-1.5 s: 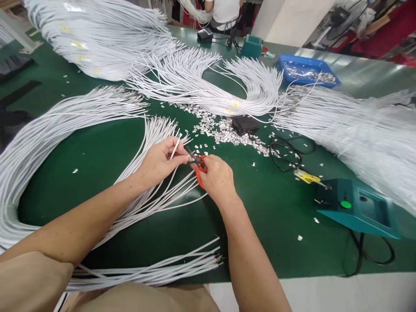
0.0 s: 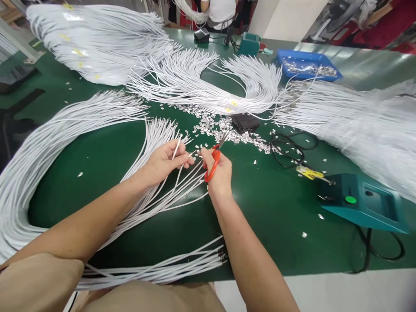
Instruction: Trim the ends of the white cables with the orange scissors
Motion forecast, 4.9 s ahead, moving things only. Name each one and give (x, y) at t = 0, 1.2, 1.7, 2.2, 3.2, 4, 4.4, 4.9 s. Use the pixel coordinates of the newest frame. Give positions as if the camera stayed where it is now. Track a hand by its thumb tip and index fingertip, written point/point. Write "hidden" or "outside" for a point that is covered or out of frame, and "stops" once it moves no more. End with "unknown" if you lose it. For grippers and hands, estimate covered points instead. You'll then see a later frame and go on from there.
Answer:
orange scissors: (214, 159) (200, 163) (201, 162) (220, 159) (203, 165) (205, 163) (212, 161) (214, 159)
single white cable: (177, 148) (173, 158) (172, 154) (176, 163) (180, 166) (178, 167) (183, 163) (181, 164)
left hand: (193, 156)/(182, 156) (190, 159)/(185, 159) (188, 158)/(181, 160) (190, 150)/(194, 158) (191, 158)/(191, 153) (191, 157)/(189, 154) (192, 161)/(191, 159) (188, 153)/(189, 146)
right hand: (201, 149)/(199, 154) (202, 159)/(203, 163) (198, 158)/(202, 168) (208, 147)/(208, 154) (202, 163)/(206, 171) (195, 159)/(195, 161) (195, 155)/(196, 156) (203, 149)/(203, 154)

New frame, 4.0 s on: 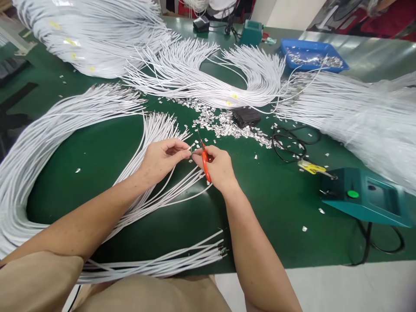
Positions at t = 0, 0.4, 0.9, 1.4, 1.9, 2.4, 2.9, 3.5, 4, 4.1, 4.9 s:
orange scissors: (205, 159) (212, 156) (214, 154) (211, 156) (207, 156) (201, 160) (197, 159) (197, 159) (196, 159) (197, 158) (206, 157)
left hand: (190, 152)/(189, 150) (192, 156)/(191, 154) (188, 148)/(189, 141) (191, 154)/(195, 142) (188, 153)/(193, 147) (189, 149)/(189, 138) (188, 149)/(189, 136) (187, 150)/(189, 135) (188, 148)/(188, 135) (188, 147)/(186, 134) (188, 153)/(191, 144)
right hand: (195, 155)/(195, 157) (195, 150)/(196, 151) (203, 144)/(203, 149) (196, 146)/(194, 147) (194, 150)/(193, 152) (192, 155)/(195, 160) (193, 158)/(198, 165) (193, 157)/(198, 165) (193, 157)/(197, 164) (194, 156)/(198, 163) (190, 150)/(191, 153)

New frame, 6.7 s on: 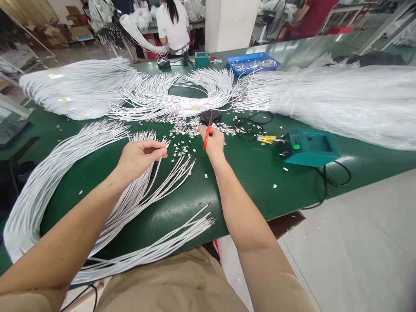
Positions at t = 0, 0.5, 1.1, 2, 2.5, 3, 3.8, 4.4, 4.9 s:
orange scissors: (207, 133) (210, 137) (209, 137) (210, 138) (208, 138) (206, 140) (203, 142) (202, 143) (197, 143)
small bunch of white cables: (153, 195) (152, 198) (151, 201) (156, 234) stops
thick bundle of white cables: (135, 178) (135, 178) (135, 178) (135, 178) (124, 172) (129, 181) (137, 195) (144, 194) (141, 188)
left hand: (168, 151)/(166, 147) (165, 199)/(163, 179) (150, 203)/(157, 190) (171, 149)/(173, 144) (135, 171)/(127, 156) (122, 166)/(103, 151) (152, 200)/(142, 187) (157, 202)/(146, 178) (149, 197)/(154, 180)
right hand: (197, 126)/(198, 135) (204, 132)/(206, 140) (203, 134)/(207, 142) (202, 133)/(205, 138) (200, 135)/(204, 139) (199, 136)/(204, 143) (199, 139)/(202, 145) (199, 141)/(201, 144) (196, 142)/(196, 144)

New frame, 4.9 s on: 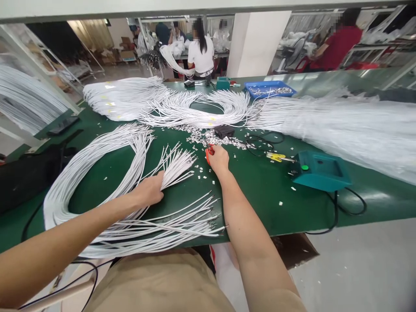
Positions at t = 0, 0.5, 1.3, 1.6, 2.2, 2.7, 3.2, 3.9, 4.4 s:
orange scissors: (209, 153) (185, 172) (203, 156) (192, 150) (190, 154) (187, 155) (187, 165) (184, 166) (183, 166)
thick bundle of white cables: (156, 183) (108, 165) (163, 166) (161, 165) (160, 163) stops
left hand: (160, 193)/(167, 179) (116, 159)/(128, 141) (179, 162)/(180, 159) (176, 158)/(175, 156) (174, 161)/(173, 159) (174, 163)/(172, 159) (173, 157)/(169, 155) stops
right hand: (209, 152)/(209, 153) (186, 172)/(189, 175) (195, 153)/(198, 158) (177, 146)/(182, 152) (177, 149)/(179, 156) (175, 151)/(177, 157) (177, 163)/(180, 164) (179, 165)/(185, 170) (179, 165)/(185, 169)

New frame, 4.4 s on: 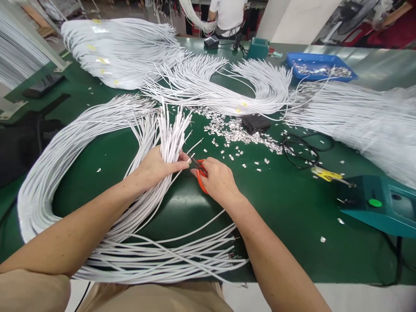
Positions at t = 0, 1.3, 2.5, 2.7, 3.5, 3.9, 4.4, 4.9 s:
orange scissors: (200, 172) (219, 163) (203, 171) (203, 173) (216, 162) (215, 163) (213, 164) (220, 161)
left hand: (190, 163)/(186, 160) (192, 173)/(195, 161) (192, 166)/(186, 161) (191, 165)/(186, 161) (193, 164)/(187, 160) (195, 167)/(188, 163) (192, 169)/(185, 162) (192, 165)/(191, 159)
right hand: (194, 170)/(201, 176) (206, 152)/(203, 153) (198, 169)/(206, 176) (200, 169)/(205, 177) (199, 159)/(200, 163) (197, 158)/(197, 159) (196, 159)/(194, 161) (207, 151)/(203, 153)

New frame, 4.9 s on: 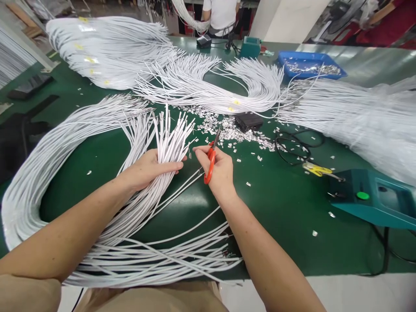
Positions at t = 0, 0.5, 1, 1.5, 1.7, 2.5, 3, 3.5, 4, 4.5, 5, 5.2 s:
orange scissors: (211, 159) (211, 160) (213, 159) (202, 164) (203, 164) (217, 157) (215, 158) (212, 159) (220, 156) (199, 176) (209, 161) (209, 161)
thick bundle of white cables: (166, 170) (157, 161) (170, 164) (168, 162) (168, 162) (168, 163) (170, 165) (170, 165) (170, 165) (164, 163) (167, 165) (167, 166)
left hand: (183, 164)/(183, 158) (180, 154)/(179, 151) (193, 161)/(190, 147) (191, 157)/(185, 143) (191, 157)/(184, 143) (191, 157)/(184, 143) (194, 158)/(188, 146) (191, 160)/(186, 145) (190, 164)/(193, 146) (184, 160)/(185, 144) (188, 163)/(187, 145) (187, 164)/(188, 146)
right hand: (198, 150)/(194, 152) (193, 152)/(192, 154) (194, 152)/(196, 154) (197, 162)/(203, 169) (200, 161)/(205, 167) (199, 149)/(198, 150) (197, 151)/(197, 151) (195, 151)/(195, 153) (208, 145)/(205, 148) (201, 176)/(205, 181) (189, 156)/(189, 156) (189, 156)/(190, 157)

